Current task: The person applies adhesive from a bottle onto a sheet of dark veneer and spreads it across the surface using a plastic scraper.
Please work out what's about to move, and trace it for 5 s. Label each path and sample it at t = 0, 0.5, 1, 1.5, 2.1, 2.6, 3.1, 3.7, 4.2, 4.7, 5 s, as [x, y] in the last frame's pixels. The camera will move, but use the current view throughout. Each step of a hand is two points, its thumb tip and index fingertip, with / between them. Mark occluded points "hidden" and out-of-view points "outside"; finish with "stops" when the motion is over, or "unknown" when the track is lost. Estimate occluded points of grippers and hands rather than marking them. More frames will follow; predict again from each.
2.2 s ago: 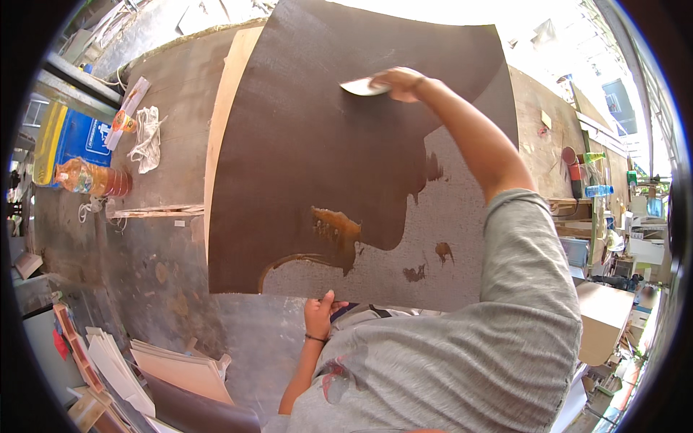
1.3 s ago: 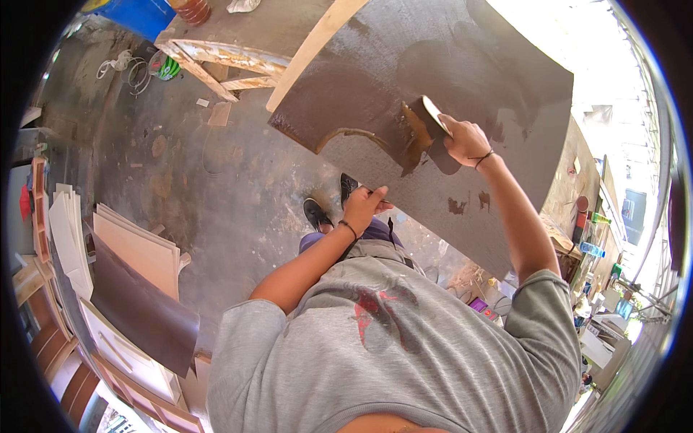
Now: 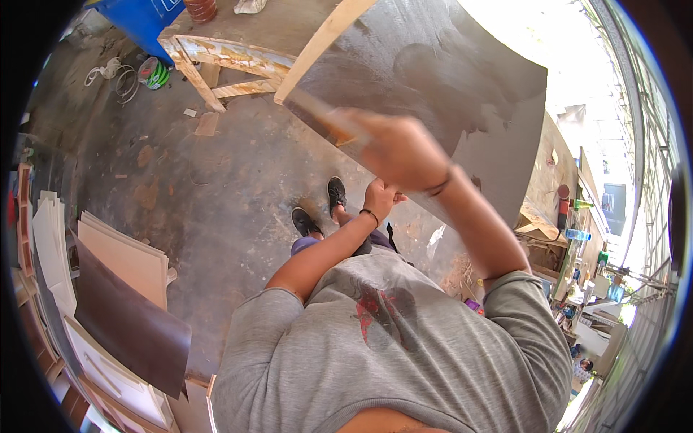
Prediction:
dark brown veneer sheet: [433, 92] [444, 91] [438, 101] [435, 91] [436, 100] [441, 104] [449, 100] [458, 117] [447, 110] [461, 113] [484, 110]
white plastic scraper: [319, 111] [445, 123] [329, 147] [451, 129] [367, 198] [435, 136] [417, 202] [482, 134] [422, 217] [496, 176] [472, 160]
left hand: [401, 188]/[399, 186] [399, 181]/[398, 189] [411, 199]/[406, 192] [416, 198]/[414, 202] [427, 212]/[425, 206] [449, 227]/[449, 229] [447, 223]/[445, 218] [452, 225]/[449, 225] [469, 234]/[469, 233] [435, 228]/[433, 229] [360, 219]/[359, 218]
right hand: [364, 151]/[342, 126] [444, 137]/[441, 125] [352, 171]/[340, 159] [459, 147]/[451, 133] [406, 210]/[386, 196] [450, 154]/[440, 143] [454, 211]/[437, 196] [489, 147]/[479, 134] [446, 229]/[430, 219] [506, 191]/[496, 171] [486, 175]/[473, 154]

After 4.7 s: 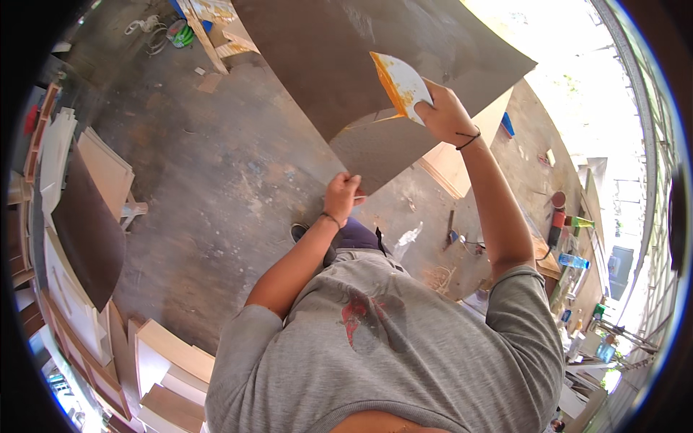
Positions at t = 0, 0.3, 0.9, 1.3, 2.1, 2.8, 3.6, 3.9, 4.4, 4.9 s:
dark brown veneer sheet: [374, 38] [378, 18] [385, 18] [359, 9] outside outside outside outside [313, 1] outside
white plastic scraper: [402, 87] [364, 65] [334, 42] [305, 16] [367, 43] [223, 19] [222, 40] [213, 50] [192, 61] [336, 45]
left hand: [356, 177]/[356, 180] [269, 145]/[273, 147] [226, 91]/[229, 95] [226, 41]/[227, 47] [229, 46]/[227, 57] [227, 59]/[228, 65] [207, 50]/[215, 56] [232, 29]/[236, 38] [246, 36]/[247, 41] [244, 36]/[245, 39]
right hand: [418, 105]/[406, 84] [385, 82]/[372, 64] [351, 57]/[340, 43] [313, 27]/[312, 16] [360, 52]/[367, 49] [221, 32]/[227, 28] [223, 52]/[226, 47] [218, 62]/[218, 54] [199, 70]/[199, 62] [339, 64]/[344, 49]

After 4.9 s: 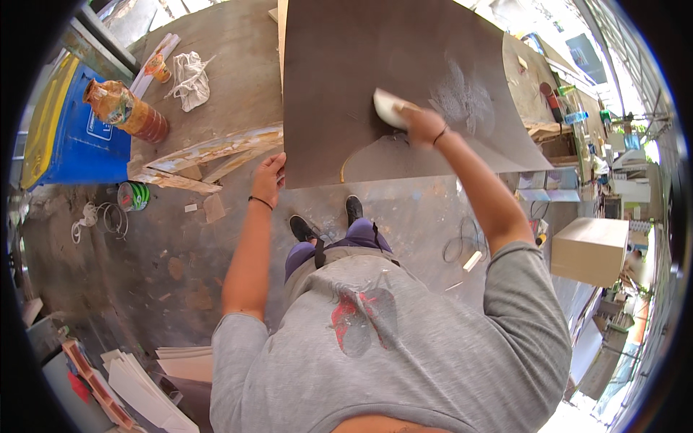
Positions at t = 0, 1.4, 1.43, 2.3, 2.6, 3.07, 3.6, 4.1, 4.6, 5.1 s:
dark brown veneer sheet: [395, 81] [413, 94] [411, 95] [409, 87] [400, 84] [391, 91] [402, 98] [433, 92] [434, 99] [425, 96]
white plastic scraper: [392, 108] [359, 134] [352, 140] [415, 128] [451, 95] [389, 156] [411, 139] [455, 115] [424, 134] [418, 214]
left hand: [285, 154]/[286, 156] [423, 176]/[429, 182] [423, 177]/[428, 180] [427, 176]/[432, 186] [432, 177]/[437, 186] [445, 176]/[449, 182] [437, 176]/[441, 180] [463, 182]/[460, 180] [458, 176]/[460, 180] [459, 178]/[453, 176]
right hand: [417, 128]/[401, 109] [374, 152]/[371, 145] [370, 157]/[366, 151] [440, 133]/[427, 121] [460, 104]/[451, 97] [416, 169]/[397, 157] [443, 153]/[423, 137] [470, 132]/[458, 121] [438, 143]/[431, 138] [446, 204]/[425, 201]

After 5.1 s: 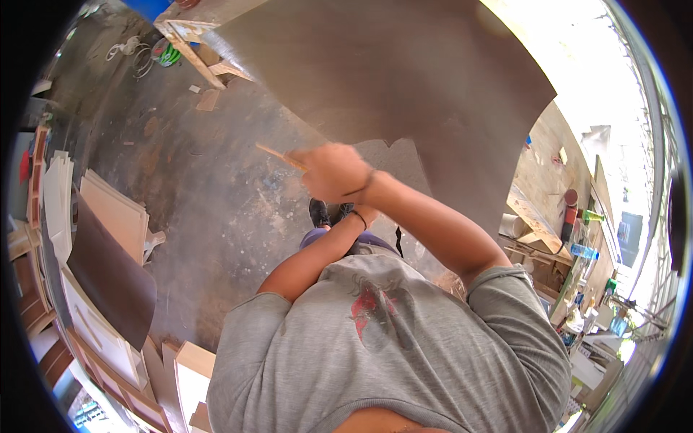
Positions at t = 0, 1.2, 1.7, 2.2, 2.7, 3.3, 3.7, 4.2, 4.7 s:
dark brown veneer sheet: [395, 70] [397, 85] [402, 83] [418, 94] [428, 97] [426, 100] [426, 96] [430, 100] [427, 95]
white plastic scraper: [280, 156] [335, 179] [439, 145] [388, 171] [377, 207] [423, 206] [433, 177] [421, 240] [432, 205]
left hand: [391, 186]/[389, 182] [411, 202]/[408, 189] [411, 194]/[412, 200] [462, 236]/[460, 226] [467, 236]/[468, 231] [458, 234]/[457, 227] stops
right hand: [321, 169]/[303, 152] [375, 195]/[357, 177] [453, 177]/[444, 153] [409, 192]/[404, 181] [407, 219]/[395, 208] [451, 220]/[438, 200] [449, 199]/[445, 188] [445, 247]/[432, 234] [459, 213]/[448, 192]

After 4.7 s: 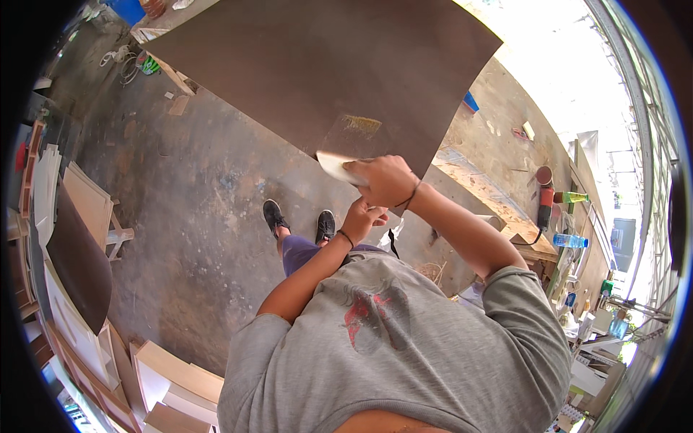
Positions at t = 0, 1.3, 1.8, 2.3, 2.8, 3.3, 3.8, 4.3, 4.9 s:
dark brown veneer sheet: [336, 60] [349, 70] [340, 66] [342, 63] [360, 61] [370, 56] [313, 36] [279, 18] [302, 39]
white plastic scraper: [340, 167] [432, 172] [407, 87] [372, 143] [470, 192] [484, 154] [379, 72] [284, 42] [300, 37]
left hand: [386, 207]/[386, 202] [381, 209]/[381, 203] [383, 209]/[383, 205] [381, 211]/[383, 208] [388, 208]/[387, 205] [340, 169]/[346, 160] [211, 90]/[225, 93] [201, 80]/[216, 85] [212, 108]/[219, 117]
right hand: [374, 175]/[360, 152] [466, 182]/[440, 168] [408, 112]/[410, 113] [402, 158]/[380, 150] [477, 213]/[470, 200] [494, 176]/[492, 155] [391, 92]/[383, 79] [302, 54]/[294, 38] [303, 53]/[304, 49]

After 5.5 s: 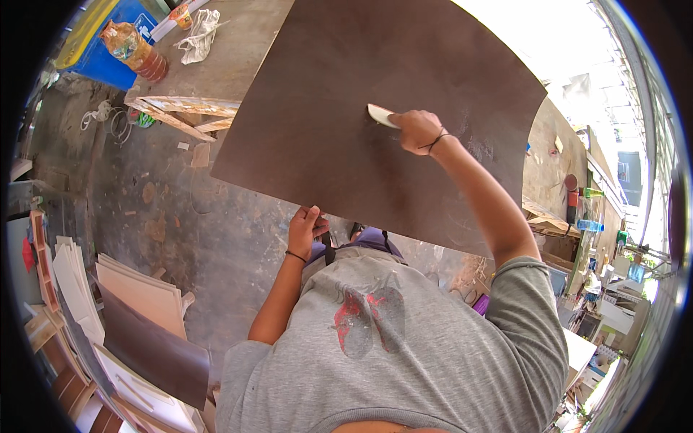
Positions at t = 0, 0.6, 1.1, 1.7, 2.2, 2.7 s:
dark brown veneer sheet: [384, 114] [388, 111] [393, 104] [400, 118] [422, 121] [448, 124]
white plastic scraper: [382, 116] [370, 130] [397, 158] [366, 224] [493, 241] [542, 261]
left hand: [314, 206]/[317, 210] [314, 207]/[317, 210] [314, 205]/[315, 196] [310, 207]/[311, 200] [293, 183]/[307, 165] [278, 159]/[300, 126]
right hand: [410, 134]/[397, 125] [394, 146]/[379, 136] [425, 177]/[404, 161] [384, 243]/[375, 233] [508, 248]/[509, 231] [546, 269]/[545, 250]

